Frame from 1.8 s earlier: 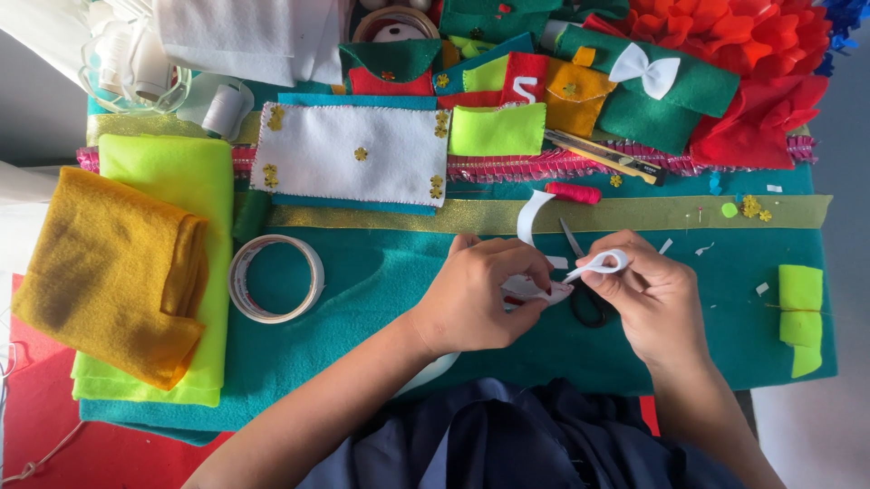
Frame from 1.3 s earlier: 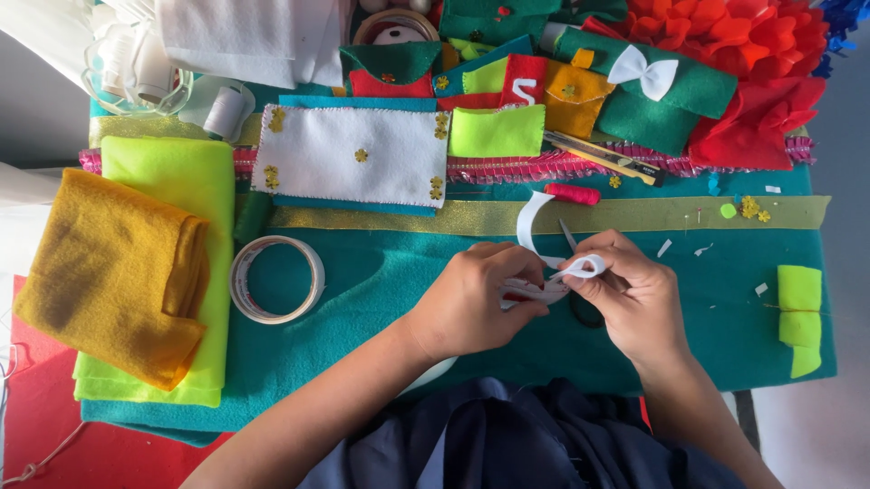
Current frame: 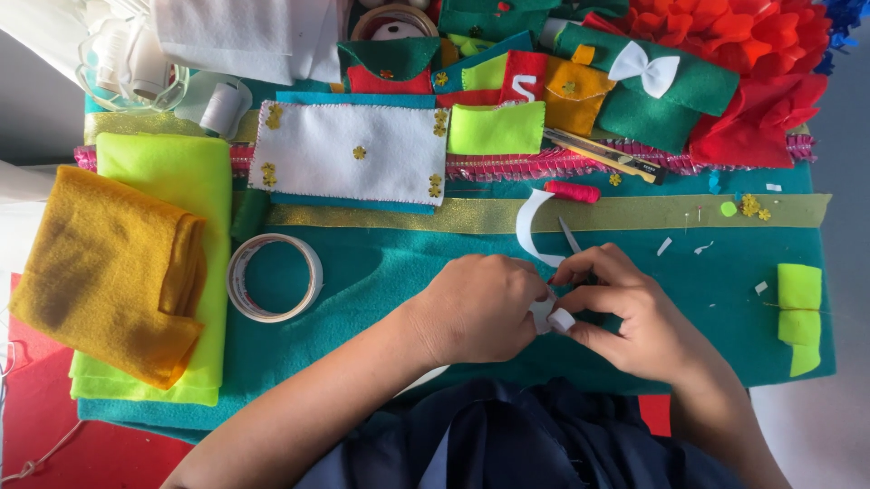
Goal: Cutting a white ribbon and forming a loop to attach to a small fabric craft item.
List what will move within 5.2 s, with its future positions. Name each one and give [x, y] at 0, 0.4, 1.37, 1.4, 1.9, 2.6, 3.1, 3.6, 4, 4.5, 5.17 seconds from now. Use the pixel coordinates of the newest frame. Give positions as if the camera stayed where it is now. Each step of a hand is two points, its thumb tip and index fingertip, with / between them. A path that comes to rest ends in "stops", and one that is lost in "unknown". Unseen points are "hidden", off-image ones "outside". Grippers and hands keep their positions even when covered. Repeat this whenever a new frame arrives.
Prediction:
white ribbon loop: [561, 321] [566, 302] [591, 286] [588, 283] [579, 289] [585, 275] [585, 283] [587, 275] [584, 273] [583, 270] [598, 228]
white felt pouch with red bow: [541, 315] [548, 313] [558, 292] [558, 290] [554, 293] [552, 288] [550, 285] [547, 281] [547, 288] [545, 287] [538, 269]
left hand: [529, 309]/[533, 300] [561, 324]/[542, 304] [583, 297]/[563, 253] [578, 296]/[565, 250] [555, 299]/[568, 248] [564, 294]/[573, 239] [559, 290]/[576, 220] [558, 278]/[582, 209] [564, 289]/[575, 205] [562, 289]/[571, 184] [499, 266]/[487, 173]
right hand: [557, 325]/[565, 318] [572, 305]/[566, 295] [581, 299]/[583, 281] [580, 300]/[583, 279] [576, 298]/[573, 291] [581, 290]/[583, 283] [584, 295]/[585, 297] [582, 286]/[585, 286] [578, 286]/[580, 273] [572, 291]/[577, 280] [575, 249]/[572, 252]

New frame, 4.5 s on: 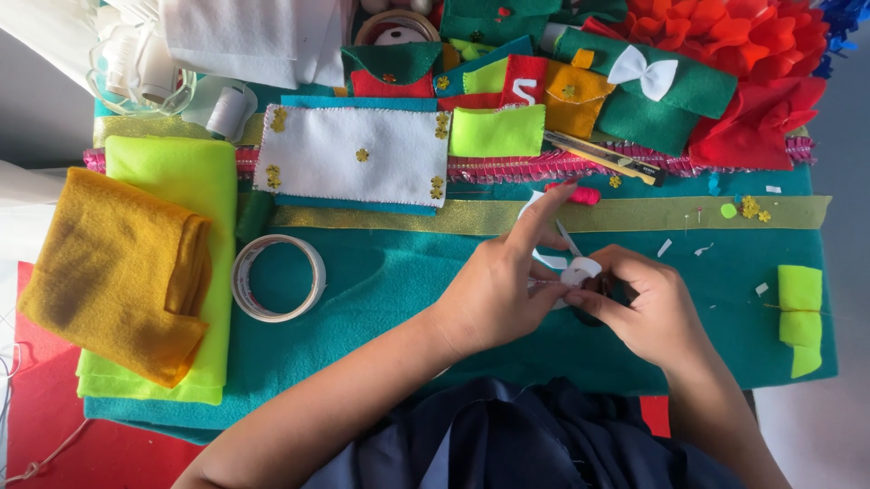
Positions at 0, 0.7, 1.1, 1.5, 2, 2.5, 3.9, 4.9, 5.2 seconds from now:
white ribbon loop: [582, 270] [596, 229] [590, 232] [566, 243] [535, 257] [534, 267] [537, 256] [526, 256] [521, 252]
white felt pouch with red bow: [544, 287] [536, 269] [517, 256] [482, 256] [464, 254] [454, 251] [461, 255] [453, 255] [447, 253]
left hand: [560, 289]/[569, 185] [498, 266]/[486, 175] [448, 247]/[450, 210] [523, 300]/[505, 258] [514, 287]/[496, 258] [515, 280]/[497, 254] [508, 282]/[497, 251] [489, 279]/[489, 265] [485, 274]/[487, 265]
right hand: [571, 291]/[576, 280] [574, 249]/[571, 252] [559, 251]/[557, 247] [535, 263]/[532, 251] [548, 261]/[540, 263] [570, 260]/[535, 272] [513, 284]/[516, 272] [506, 295]/[500, 287] [505, 297]/[497, 287]

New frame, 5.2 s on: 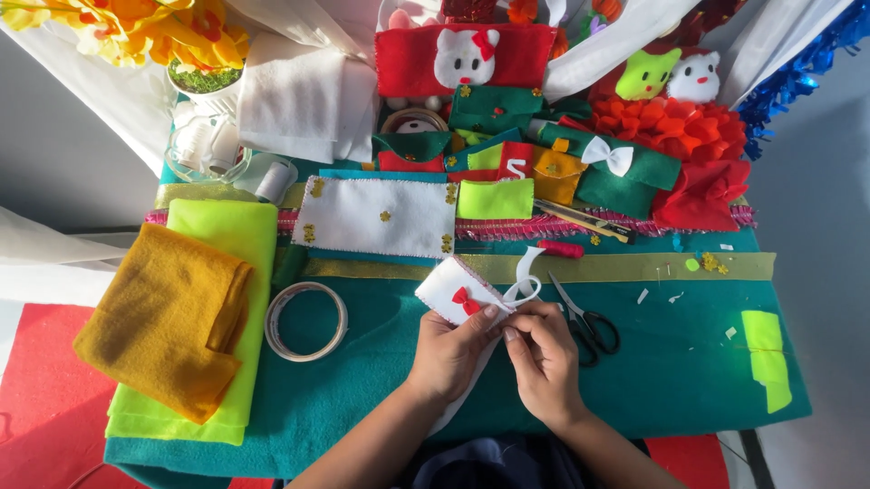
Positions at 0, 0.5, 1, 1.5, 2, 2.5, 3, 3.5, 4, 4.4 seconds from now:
white ribbon loop: [522, 291] [521, 288] [527, 291] [527, 291] [525, 286] [536, 288] [565, 299] [531, 306] stops
white felt pouch with red bow: [459, 292] [458, 283] [464, 285] [461, 287] [458, 287] [470, 298] [495, 302] [491, 335] stops
black-handled scissors: [579, 319] [579, 319] [579, 319] [579, 319] [579, 319] [579, 319] [579, 319] [579, 319] [605, 313] [637, 301]
left hand: [493, 310]/[493, 303] [491, 303]/[492, 296] [495, 308]/[495, 296] [494, 309]/[496, 298] [492, 307]/[494, 296] [502, 317]/[506, 312] [442, 335]/[439, 288] [326, 307]/[318, 297] [229, 290]/[166, 253] [266, 304]/[185, 250]
right hand: [510, 330]/[502, 322] [510, 327]/[504, 316] [512, 326]/[510, 307] [511, 327]/[509, 310] [511, 325]/[509, 307] [521, 316]/[517, 316] [544, 328]/[541, 327] [537, 349]/[534, 337] [594, 345]/[612, 334] [603, 315]/[627, 325]

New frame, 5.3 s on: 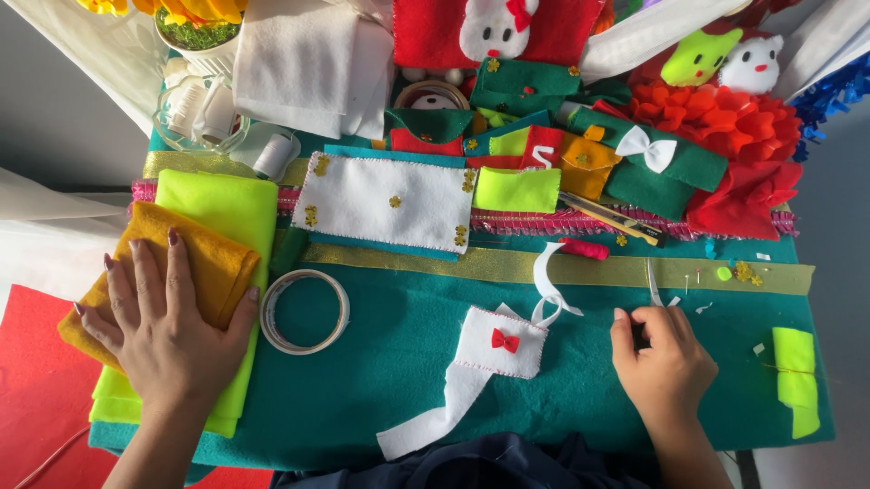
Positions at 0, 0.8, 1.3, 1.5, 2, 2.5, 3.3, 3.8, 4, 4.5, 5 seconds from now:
black-handled scissors: [658, 310] [657, 310] [660, 309] [655, 314] [655, 314] [655, 314] [659, 311] [673, 340] [691, 345] [552, 431] [543, 430]
roll of white tape: [304, 311] [304, 311] [304, 311] [305, 311] [451, 428] [460, 431] [434, 418] [435, 405] [434, 399] [446, 405] [446, 403]
left hand: [254, 296]/[170, 236] [252, 294]/[171, 239] [316, 353]/[282, 284] [334, 351]/[333, 278] [476, 474]/[456, 366] [496, 467]/[468, 376] [466, 427]/[460, 393] [466, 412]/[451, 361] [465, 417]/[453, 362] [477, 438]/[472, 387] [478, 445]/[484, 382]
right hand: [622, 311]/[632, 329] [622, 312]/[632, 329] [627, 312]/[636, 321] [607, 333]/[615, 333] [484, 413]/[476, 404] [488, 433]/[489, 422] [648, 320]/[675, 313] [664, 356]/[690, 359] [682, 376]/[699, 363] [548, 485]/[563, 438] [541, 476]/[554, 435]

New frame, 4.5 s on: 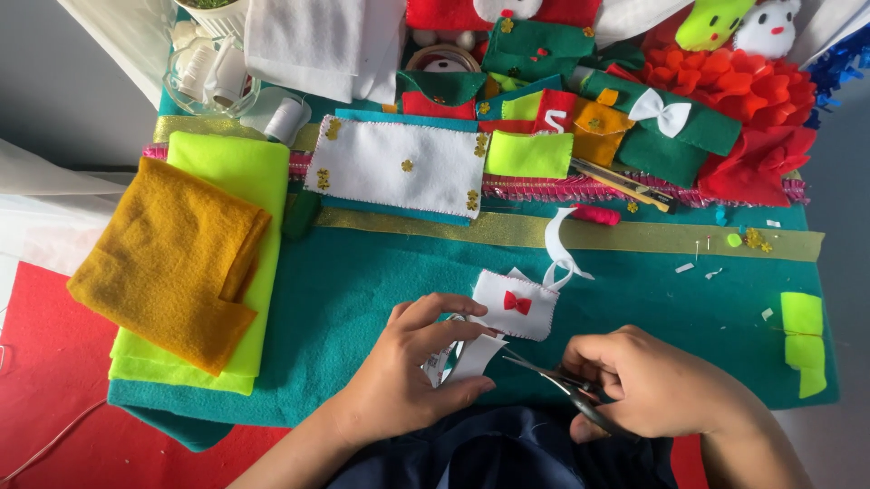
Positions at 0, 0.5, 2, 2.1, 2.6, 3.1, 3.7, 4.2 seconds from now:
white felt pouch with red bow: [515, 306] [515, 306] [515, 306] [515, 306] [515, 306] [515, 306] [515, 306] [537, 306]
black-handled scissors: [564, 384] [555, 385] [534, 372] [533, 371] [638, 324] [675, 300] stops
roll of white tape: [459, 361] [459, 360] [461, 360] [462, 360] [452, 351] [476, 354] [390, 303] [369, 290]
small piece of white tape: hidden hidden hidden hidden hidden [513, 315] [616, 301] [599, 259]
left hand: [491, 390]/[486, 341] [492, 398]/[498, 337] [487, 396]/[498, 336] [484, 394]/[500, 337] [471, 366]/[472, 309] [494, 394]/[507, 320] [432, 332]/[438, 278] [526, 306]/[533, 245]
right hand: [558, 439]/[573, 397] [551, 431]/[565, 393] [541, 427]/[560, 378] [538, 432]/[545, 372] [648, 389]/[663, 308] [524, 351]/[514, 323] [617, 312]/[610, 306] [565, 314]/[606, 270]

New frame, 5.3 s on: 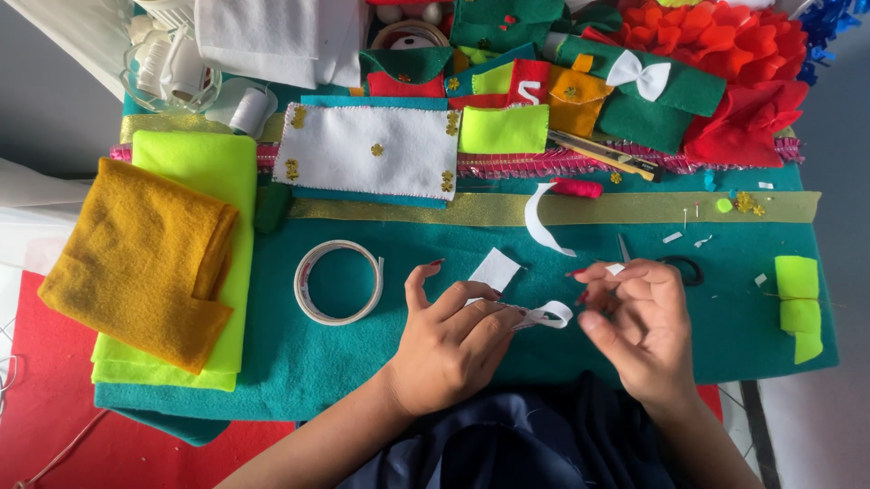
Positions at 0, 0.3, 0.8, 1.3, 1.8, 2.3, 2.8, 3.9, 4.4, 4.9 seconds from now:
white ribbon loop: [549, 315] [551, 310] [580, 294] [569, 287] [564, 281] [568, 299] [548, 280] [541, 324] [548, 323] [533, 271]
white felt pouch with red bow: [506, 314] [507, 313] [518, 307] [482, 281] stops
small piece of white tape: [616, 269] [590, 254] [642, 226] [653, 222] [575, 312] [552, 320] [575, 303] hidden [583, 320] [583, 294]
left hand: [513, 317]/[519, 314] [519, 317]/[519, 314] [541, 330]/[530, 295] [547, 315]/[542, 309] [531, 301]/[534, 313] [534, 312]/[529, 324] [513, 294]/[500, 307] [516, 318]/[514, 310] [514, 332]/[512, 328] [505, 293]/[509, 298]
right hand: [587, 316]/[610, 282] [542, 331]/[587, 268] [570, 307]/[629, 243] [614, 297]/[641, 241] [579, 322]/[577, 317] [558, 334]/[557, 326] [570, 322]/[581, 312] [548, 332]/[565, 318] [577, 338]/[594, 321] [580, 306]/[589, 301]

